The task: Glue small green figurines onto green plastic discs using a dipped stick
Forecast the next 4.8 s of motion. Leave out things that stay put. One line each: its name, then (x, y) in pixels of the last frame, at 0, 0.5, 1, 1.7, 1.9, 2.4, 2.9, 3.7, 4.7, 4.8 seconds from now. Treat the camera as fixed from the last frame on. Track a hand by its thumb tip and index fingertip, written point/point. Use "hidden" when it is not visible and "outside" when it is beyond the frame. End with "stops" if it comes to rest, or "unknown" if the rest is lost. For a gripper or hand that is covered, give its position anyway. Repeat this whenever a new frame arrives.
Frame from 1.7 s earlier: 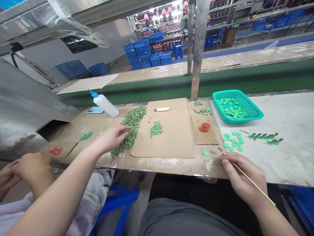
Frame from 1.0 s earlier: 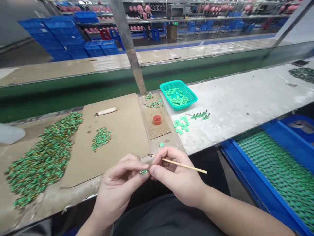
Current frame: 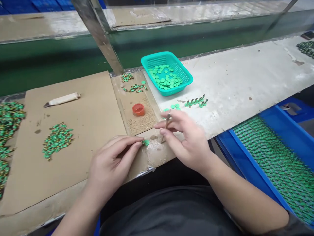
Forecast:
wooden glue stick with metal tip: (166, 126) (168, 123) (175, 133) (163, 123) (163, 125) (157, 125) (157, 118) (166, 122) (157, 124) (155, 122)
small green and gold figurine: (143, 142) (146, 140) (148, 142) (149, 143) (149, 144) hidden hidden (149, 145) hidden hidden
left hand: (140, 143)/(144, 142) (143, 143)/(146, 141) (145, 144)/(148, 143) (146, 142)/(146, 141) (146, 142)/(146, 142) (145, 143)/(147, 143) (146, 144)/(147, 143) (146, 146)/(149, 145) stops
right hand: (162, 132)/(161, 126) (162, 135)/(162, 140) (162, 140)/(163, 144) (146, 140)/(153, 144) (145, 141)/(150, 143) (143, 142)/(148, 143) (142, 138)/(154, 144) (151, 136)/(158, 143) (142, 142)/(154, 147) (142, 141)/(153, 146)

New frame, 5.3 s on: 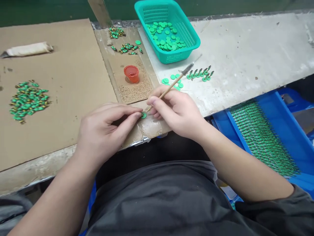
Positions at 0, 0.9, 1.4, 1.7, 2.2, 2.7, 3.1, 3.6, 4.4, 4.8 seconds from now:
wooden glue stick with metal tip: (169, 88) (161, 101) (155, 99) (146, 99) (179, 109) (183, 110) (183, 108) (180, 104) (161, 103) (155, 102)
small green and gold figurine: (143, 113) hidden hidden hidden (116, 121) (100, 132) (140, 116) (144, 116) hidden hidden
green plastic disc: (144, 115) (144, 115) (140, 119) (136, 121) (127, 128) (114, 145) (142, 120) (146, 119) stops
left hand: (138, 114)/(141, 115) (140, 115)/(143, 117) (138, 116)/(143, 116) (138, 115)/(142, 116) (114, 117)/(118, 118) (86, 119)/(113, 126) (137, 116)/(142, 117) (142, 120)/(146, 115) (143, 119)/(145, 121) (143, 118)/(143, 121)
right hand: (144, 101)/(150, 109) (139, 115)/(151, 121) (138, 115)/(143, 121) (136, 114)/(143, 121) (153, 117)/(163, 124) (155, 117)/(163, 125) (156, 117)/(164, 124) (154, 116)/(162, 122) (142, 118)/(149, 122) (139, 117)/(146, 123)

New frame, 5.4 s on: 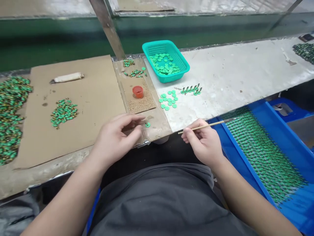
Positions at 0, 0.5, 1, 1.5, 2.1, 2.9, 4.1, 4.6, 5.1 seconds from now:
wooden glue stick with metal tip: (204, 127) (210, 124) (224, 121) (228, 119) (229, 119) (177, 81) (146, 67) (144, 71) (141, 69)
small green and gold figurine: (146, 123) (154, 118) (192, 89) hidden hidden hidden hidden hidden hidden
green plastic disc: (148, 125) (157, 123) (190, 93) hidden hidden hidden hidden hidden hidden
left hand: (143, 126)/(146, 121) (158, 109)/(147, 117) (193, 86)/(189, 90) (191, 77)/(187, 80) (172, 106)/(172, 109) (136, 130)/(144, 123) unknown
right hand: (183, 129)/(186, 135) (190, 127)/(189, 134) (210, 119)/(208, 125) (216, 117)/(214, 123) (216, 122)/(209, 119) (170, 80)/(162, 94) (129, 82)/(134, 89) (130, 84)/(135, 90) (130, 83)/(132, 88)

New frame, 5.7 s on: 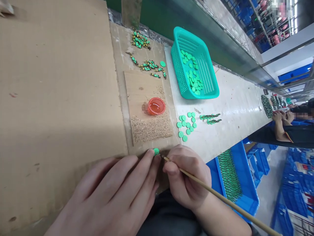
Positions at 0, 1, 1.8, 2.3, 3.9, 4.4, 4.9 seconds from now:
wooden glue stick with metal tip: (221, 197) (212, 179) (213, 175) (214, 174) (222, 97) (193, 96) (253, 131)
right hand: (169, 166)/(164, 168) (176, 163)/(170, 164) (169, 160)/(163, 165) (170, 160)/(165, 166) (173, 101)/(173, 107) (162, 98)/(163, 111) (179, 124)/(180, 130)

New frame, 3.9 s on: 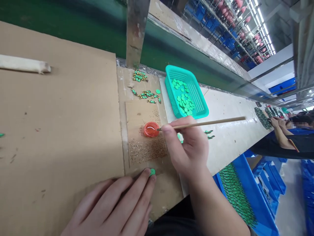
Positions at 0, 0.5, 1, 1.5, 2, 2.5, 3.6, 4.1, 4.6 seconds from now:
wooden glue stick with metal tip: (202, 124) (182, 121) (227, 154) (206, 198) (204, 197) (213, 172) (207, 226) outside outside
right hand: (164, 128)/(164, 133) (156, 124)/(157, 134) (170, 147)/(169, 154) (163, 180)/(162, 188) (162, 179)/(160, 189) (186, 168)/(183, 179) (187, 202)/(172, 196) outside outside/(176, 230)

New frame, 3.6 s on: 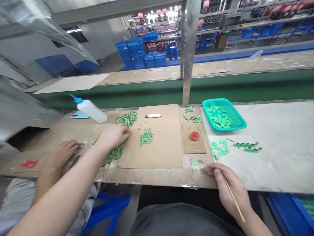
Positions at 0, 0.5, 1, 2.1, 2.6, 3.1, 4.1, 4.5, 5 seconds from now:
wooden glue stick with metal tip: (230, 190) (221, 182) (229, 189) (238, 159) (236, 163) (238, 165) (212, 148) (216, 147) (218, 160)
small green and gold figurine: hidden (189, 172) (198, 178) (199, 158) (201, 160) (202, 161) stops
left hand: (133, 131)/(129, 128) (190, 172)/(189, 168) (198, 176)/(193, 177) (198, 157)/(196, 158) (199, 160)/(199, 160) stops
right hand: (212, 169)/(205, 167) (195, 174)/(197, 171) (200, 172)/(204, 174) (232, 163)/(239, 164) (229, 164)/(226, 160) (224, 168)/(222, 171) (203, 154)/(201, 156) (206, 152)/(207, 160) (206, 161)/(204, 166)

